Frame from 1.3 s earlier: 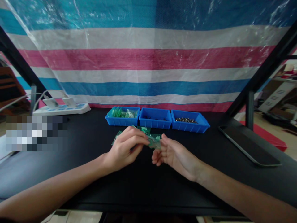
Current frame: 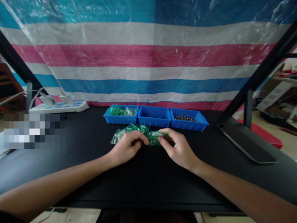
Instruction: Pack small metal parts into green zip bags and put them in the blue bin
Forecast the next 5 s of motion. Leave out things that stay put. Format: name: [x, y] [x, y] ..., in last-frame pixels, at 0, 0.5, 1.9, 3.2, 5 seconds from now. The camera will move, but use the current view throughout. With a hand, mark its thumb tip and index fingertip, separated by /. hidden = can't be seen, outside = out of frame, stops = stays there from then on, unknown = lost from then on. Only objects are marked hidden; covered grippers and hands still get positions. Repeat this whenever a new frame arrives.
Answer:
green zip bag of parts: [155, 137] [150, 137] [152, 136] [151, 131] [137, 124]
left hand: [142, 141]/[148, 146] [147, 136]/[144, 139] [143, 138]/[145, 138] [151, 133]/[152, 132] [139, 119]/[137, 108]
right hand: [159, 138]/[155, 136] [161, 143]/[150, 138] [156, 143]/[156, 145] [149, 151]/[149, 141] [146, 132]/[139, 134]

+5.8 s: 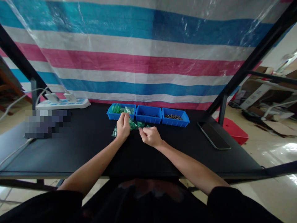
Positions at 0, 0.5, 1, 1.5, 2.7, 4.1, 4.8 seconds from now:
green zip bag of parts: [127, 113] [96, 114] [102, 110] [107, 106] [142, 123] [144, 123] [144, 126]
left hand: [127, 114]/[130, 119] [92, 114]/[94, 113] [101, 107]/[96, 105] [105, 104]/[101, 101] [137, 116]/[142, 126] [142, 123]/[143, 128] [140, 120]/[138, 129]
right hand: [139, 129]/[146, 138] [140, 128]/[145, 136] [140, 130]/[148, 136] [146, 130]/[145, 131] [147, 122]/[144, 123] [146, 125]/[147, 129] [149, 125]/[143, 123]

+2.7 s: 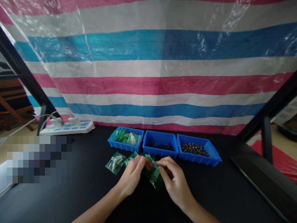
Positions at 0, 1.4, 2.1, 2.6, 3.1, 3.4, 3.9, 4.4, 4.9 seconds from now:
green zip bag of parts: [152, 166] [155, 164] [155, 168] [156, 167] [157, 168] [156, 168] [156, 170] [159, 168] [159, 170]
left hand: [145, 154]/[151, 168] [152, 165]/[153, 171] [149, 159]/[146, 174] [149, 161]/[151, 163] [151, 162]/[151, 165] [150, 161]/[150, 166] [151, 160]/[152, 160] [155, 163]/[157, 163] [155, 163]/[157, 164]
right hand: [159, 165]/[155, 165] [158, 167]/[159, 176] [162, 166]/[153, 163] [163, 166]/[163, 163] [161, 162]/[162, 167] [160, 163]/[163, 171] [162, 165]/[160, 169] [165, 164]/[162, 167] [164, 166]/[163, 170]

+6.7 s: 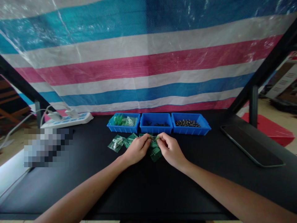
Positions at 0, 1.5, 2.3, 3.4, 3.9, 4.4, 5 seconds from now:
green zip bag of parts: [154, 142] [154, 144] [153, 143] [111, 117] [116, 118] [116, 119] hidden
left hand: [151, 140]/[152, 143] [151, 139]/[152, 143] [151, 139]/[153, 142] [108, 116]/[107, 116] [114, 119]/[112, 118] [115, 119]/[110, 116] [112, 120]/[110, 124]
right hand: [158, 139]/[157, 144] [155, 141]/[156, 145] [156, 141]/[154, 144] [152, 147]/[150, 147] [152, 148]/[151, 152] stops

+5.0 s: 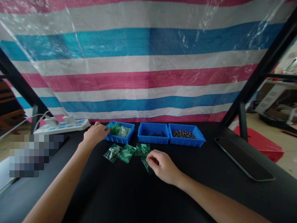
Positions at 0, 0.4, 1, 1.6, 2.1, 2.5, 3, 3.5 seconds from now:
green zip bag of parts: [148, 164] [148, 164] [152, 158] [154, 159] [154, 154] [153, 155] [154, 157] [154, 158]
left hand: [111, 128]/[107, 132] [111, 128]/[107, 133] [113, 129]/[114, 130] [154, 160]/[159, 149] [151, 153]/[150, 144] [150, 151]/[147, 144] [150, 152]/[150, 151] [149, 152]/[149, 153]
right hand: [148, 159]/[148, 165] [148, 160]/[148, 165] [148, 165]/[147, 158] [148, 169]/[148, 153] [151, 163]/[148, 145] [153, 150]/[152, 145] [152, 154]/[152, 152] [152, 155]/[152, 154]

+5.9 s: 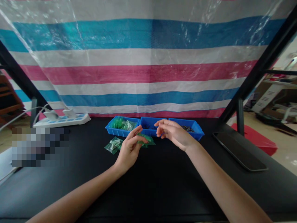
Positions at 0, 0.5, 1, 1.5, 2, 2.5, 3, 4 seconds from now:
left hand: [142, 141]/[147, 143] [140, 147]/[151, 148] [147, 147]/[150, 146] [143, 136]/[142, 145] [144, 139]/[142, 142] [144, 138]/[140, 145] [146, 141]/[146, 146] [146, 140]/[146, 134]
right hand: [158, 124]/[154, 126] [150, 141]/[151, 135] [151, 141]/[155, 140] [157, 146]/[160, 148] [152, 141]/[155, 138] [151, 141]/[153, 143] [151, 143]/[152, 145] [156, 147]/[151, 151]

